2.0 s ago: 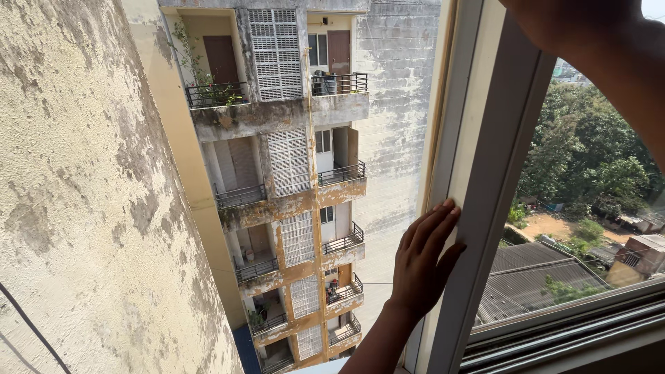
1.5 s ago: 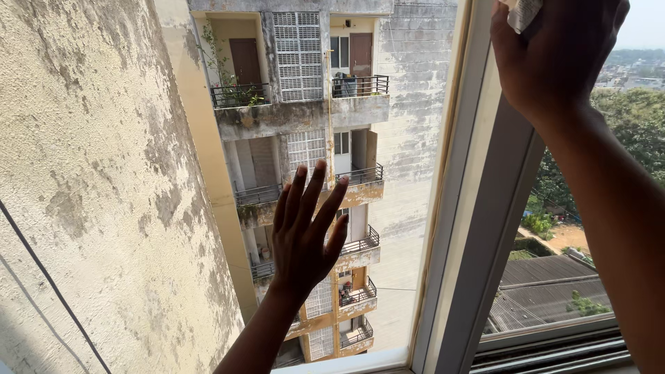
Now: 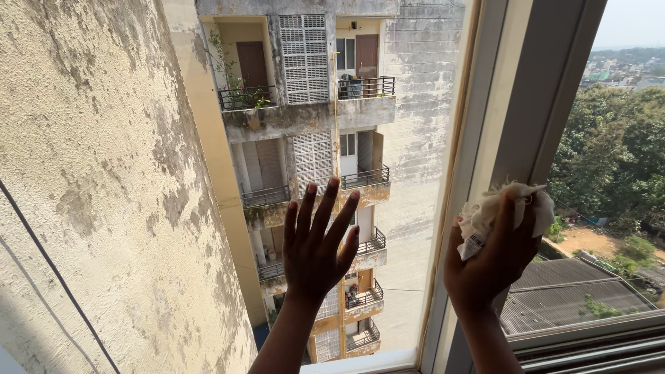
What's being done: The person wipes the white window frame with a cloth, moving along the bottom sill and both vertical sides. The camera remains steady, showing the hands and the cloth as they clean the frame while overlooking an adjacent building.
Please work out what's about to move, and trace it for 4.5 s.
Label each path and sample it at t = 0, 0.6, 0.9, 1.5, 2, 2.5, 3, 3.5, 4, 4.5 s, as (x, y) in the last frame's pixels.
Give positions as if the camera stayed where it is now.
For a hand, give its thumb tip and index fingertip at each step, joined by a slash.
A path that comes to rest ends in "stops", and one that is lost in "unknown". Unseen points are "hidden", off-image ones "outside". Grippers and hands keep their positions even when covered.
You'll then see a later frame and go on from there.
white cloth with a red spot: (501, 215) (460, 220) (445, 226) (429, 239) (416, 234) (413, 243) (397, 242) (374, 218) (370, 210) (324, 230)
left hand: (355, 225)/(355, 195) (359, 228)/(361, 197) (357, 229)/(359, 198) (350, 232)/(354, 201) (348, 237)/(351, 207) (357, 253)/(354, 215) (364, 267)/(356, 216) (354, 277)/(349, 236) (313, 263)/(313, 228) (288, 254)/(296, 226)
right hand: (455, 220)/(507, 195) (411, 230)/(438, 193) (399, 234)/(430, 197) (387, 256)/(411, 220) (391, 243)/(418, 216) (384, 245)/(406, 221) (358, 264)/(365, 232) (343, 226)/(367, 198) (336, 224)/(379, 194) (297, 241)/(326, 212)

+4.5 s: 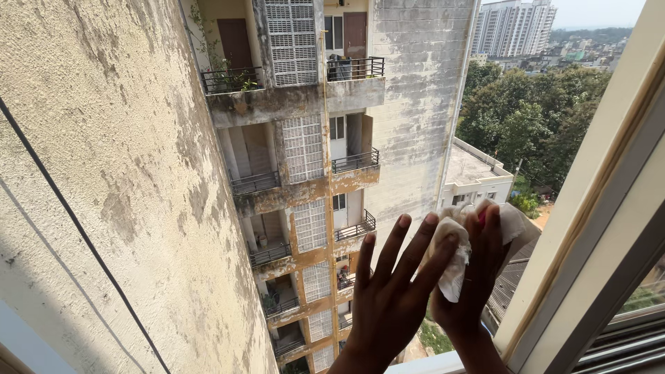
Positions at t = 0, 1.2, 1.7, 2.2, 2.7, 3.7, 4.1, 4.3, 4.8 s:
white cloth with a red spot: (478, 237) (431, 239) (405, 220) (371, 291) (328, 301) (335, 308) (341, 287) (310, 311) (327, 278)
left hand: (432, 265)/(450, 234) (371, 282)/(383, 250) (350, 267)/(354, 237) (336, 334)/(331, 306) (309, 339)/(278, 323) (318, 358)/(294, 326) (299, 331)/(292, 308) (279, 349)/(269, 330) (300, 333)/(282, 293)
right hand: (439, 249)/(478, 216) (376, 263)/(401, 222) (355, 245)/(377, 201) (353, 313)/(365, 282) (299, 326)/(299, 293) (317, 339)/(308, 309) (317, 321)/(311, 286) (296, 346)/(279, 317) (322, 314)/(297, 281)

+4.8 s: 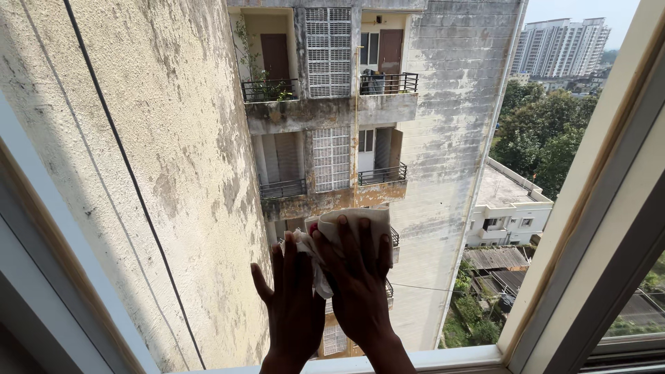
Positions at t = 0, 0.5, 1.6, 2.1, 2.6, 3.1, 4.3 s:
white cloth with a red spot: (341, 237) (312, 264) (294, 265) (264, 286) (225, 237) (244, 265) (188, 271)
left hand: (316, 287)/(303, 250) (285, 298)/(280, 273) (254, 297)/(253, 271) (236, 313)/(233, 297) (193, 271)/(185, 243) (219, 296)/(224, 273) (160, 337)/(138, 299)
right hand: (335, 267)/(317, 234) (294, 290)/(290, 259) (267, 287)/(277, 254) (247, 311)/(247, 277) (200, 270)/(214, 225) (227, 293)/(222, 256) (170, 297)/(141, 276)

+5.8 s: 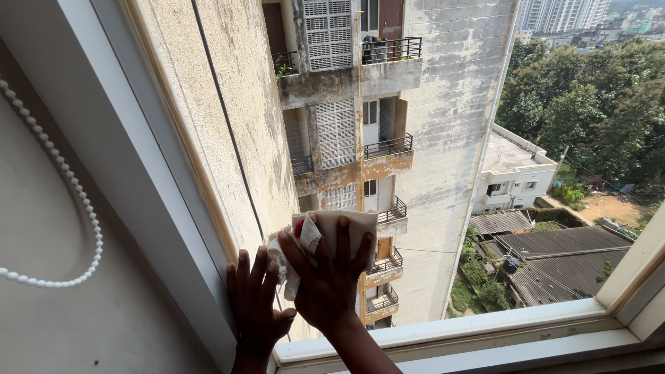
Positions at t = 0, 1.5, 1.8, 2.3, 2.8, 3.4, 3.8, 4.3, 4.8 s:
white cloth with a red spot: (320, 241) (349, 284) (345, 325) (393, 320) (451, 318) (461, 319) (431, 335) (410, 351) (363, 362)
left hand: (292, 305)/(271, 255) (307, 275)/(295, 234) (309, 267)/(300, 237) (309, 271)/(300, 243) (309, 272)/(298, 243) (312, 270)/(299, 241) (315, 272)/(300, 242) (316, 275)/(303, 246) (316, 277)/(303, 247)
right hand: (289, 263)/(286, 236) (320, 304)/(320, 275) (331, 346)/(315, 324) (375, 331)/(392, 307) (427, 312)/(464, 301) (432, 315)/(469, 305) (408, 344)/(430, 327) (395, 363)/(406, 339) outside/(359, 352)

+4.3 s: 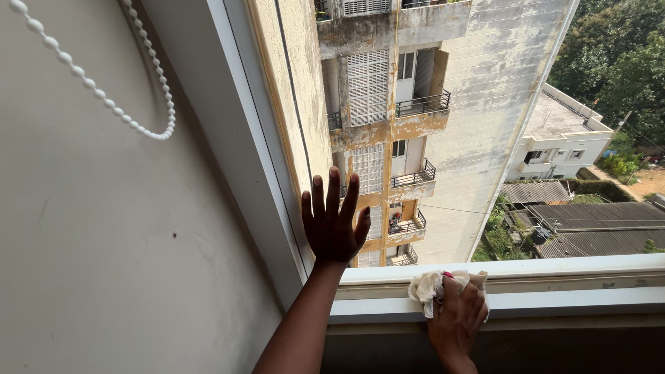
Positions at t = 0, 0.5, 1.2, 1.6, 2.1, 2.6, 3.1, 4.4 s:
white cloth with a red spot: (445, 289) (399, 294) (527, 280) (532, 280) (544, 276) (578, 274) (584, 271) (610, 274)
left hand: (364, 206)/(354, 177) (365, 208)/(354, 178) (364, 210)/(354, 181) (365, 211)/(354, 181) (403, 266)/(383, 235) (393, 274)/(390, 243) (392, 275)/(391, 241) (388, 270)/(396, 243)
right hand: (429, 298)/(442, 278) (388, 305)/(395, 285) (501, 287)/(541, 273) (510, 286)/(572, 266) (515, 274)/(585, 258) (547, 275)/(623, 258) (551, 273)/(626, 253) (578, 276)/(633, 260)

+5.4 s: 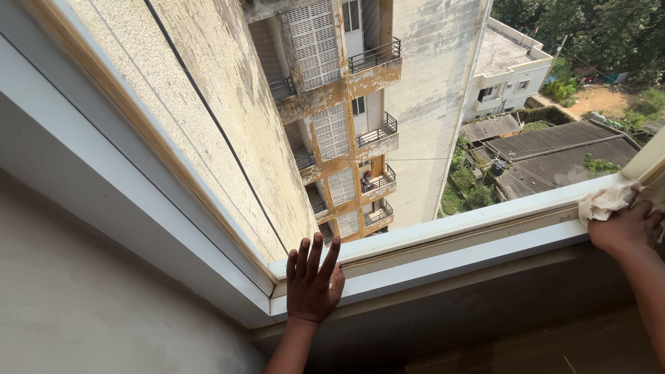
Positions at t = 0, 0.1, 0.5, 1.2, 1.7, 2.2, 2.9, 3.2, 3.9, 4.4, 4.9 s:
white cloth with a red spot: (611, 203) (618, 202) (606, 212) (546, 231) (493, 238) (468, 242) (431, 252) (432, 250) (378, 271) (362, 276) (380, 275)
left hand: (337, 268)/(337, 240) (337, 269)/(337, 241) (337, 269)/(338, 243) (347, 275)/(339, 247) (367, 296)/(374, 261) (365, 295)/(376, 266) (367, 303)/(372, 263) (370, 308)/(370, 260) (369, 307)/(365, 261) (366, 316)/(359, 263) (369, 306)/(364, 261)
right hand: (585, 210)/(638, 181) (588, 207)/(641, 180) (575, 223)/(626, 189) (516, 233)/(569, 209) (468, 244)/(515, 222) (442, 250)/(490, 226) (411, 265)/(448, 238) (411, 263)/(437, 234) (376, 286)/(369, 259) (357, 299)/(346, 272) (374, 289)/(377, 262)

